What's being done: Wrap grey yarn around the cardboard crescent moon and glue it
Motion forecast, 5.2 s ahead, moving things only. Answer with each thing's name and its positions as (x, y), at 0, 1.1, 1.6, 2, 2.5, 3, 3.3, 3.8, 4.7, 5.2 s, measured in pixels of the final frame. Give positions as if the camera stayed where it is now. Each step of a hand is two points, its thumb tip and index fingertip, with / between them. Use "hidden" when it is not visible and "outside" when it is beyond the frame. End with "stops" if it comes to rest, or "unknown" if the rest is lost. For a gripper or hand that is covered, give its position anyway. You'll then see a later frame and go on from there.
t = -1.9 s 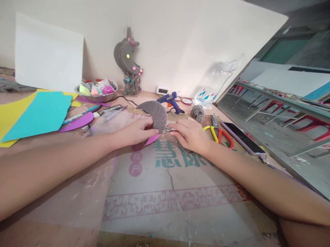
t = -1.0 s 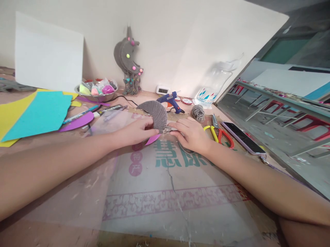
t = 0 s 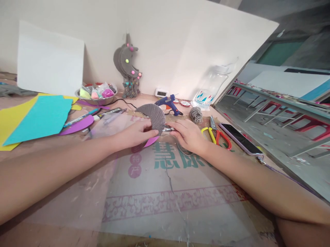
left hand: (160, 131)/(150, 135) (159, 132)/(151, 135) (156, 137)/(157, 132) (161, 130)/(155, 132) (159, 134)/(152, 131) (159, 134)/(151, 132) (159, 135)/(151, 132) (160, 136)/(153, 133) stops

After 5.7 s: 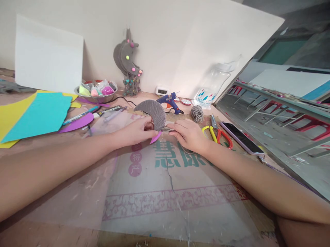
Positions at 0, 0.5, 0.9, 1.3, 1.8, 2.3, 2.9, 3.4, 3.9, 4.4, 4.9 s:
yarn-wrapped crescent moon: (157, 113) (157, 113) (157, 114) (157, 114) (157, 114) (155, 114) (158, 117) (160, 121) (162, 119) (156, 112) (157, 113)
small metal thread snips: (168, 130) (168, 130) (167, 130) (170, 129) (171, 128) (171, 128) (180, 121) (175, 131) (176, 130) (187, 117) (186, 118)
left hand: (161, 133)/(153, 131) (161, 134)/(153, 131) (161, 134)/(153, 132) (160, 133)/(152, 131) (162, 130)/(152, 132) (159, 133)/(152, 131) (160, 136)/(155, 138) (162, 142)/(154, 143) (163, 133)/(152, 137) (161, 126)/(154, 133) (163, 128)/(155, 132)
right hand: (170, 133)/(167, 127) (170, 133)/(167, 127) (170, 133)/(167, 128) (170, 132)/(167, 125) (171, 132)/(168, 124) (171, 132)/(167, 124) (170, 126)/(169, 123) (164, 132)/(172, 139) (167, 129)/(169, 135) (180, 119)/(181, 113) (164, 128)/(163, 126)

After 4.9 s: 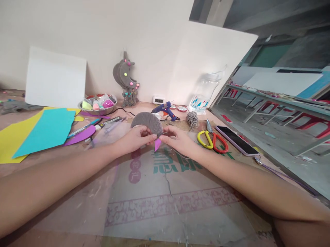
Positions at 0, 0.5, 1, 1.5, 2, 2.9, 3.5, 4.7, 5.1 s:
yarn-wrapped crescent moon: (153, 122) (152, 124) (152, 124) (152, 124) (152, 125) (146, 120) (138, 116) (151, 123) (153, 124)
left hand: (159, 136)/(152, 140) (158, 138)/(150, 146) (157, 138)/(150, 145) (158, 139)/(150, 146) (158, 139)/(150, 146) (153, 130)/(151, 139) (148, 123)/(147, 130) (157, 139)/(151, 146) (158, 142)/(154, 147)
right hand: (160, 136)/(160, 134) (161, 140)/(160, 141) (160, 138)/(161, 140) (162, 139)/(161, 143) (161, 141)/(160, 143) (186, 129)/(178, 116) (176, 134)/(169, 129) (183, 126)/(177, 121) (185, 124)/(180, 120)

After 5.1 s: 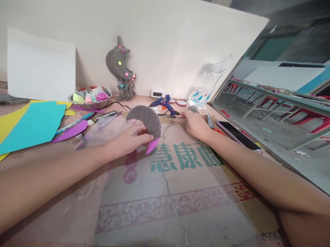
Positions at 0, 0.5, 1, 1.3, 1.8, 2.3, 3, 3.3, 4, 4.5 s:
small metal thread snips: (181, 117) (169, 126) (165, 132) stops
left hand: (156, 138)/(151, 143) (149, 134)/(145, 137) (149, 137)/(148, 138) (148, 138)/(150, 139) (149, 139)/(151, 139) (150, 138)/(150, 138) (150, 140)/(153, 140) (150, 139)/(151, 140) stops
right hand: (185, 118)/(179, 114) (173, 126)/(168, 123) (166, 135)/(163, 130) stops

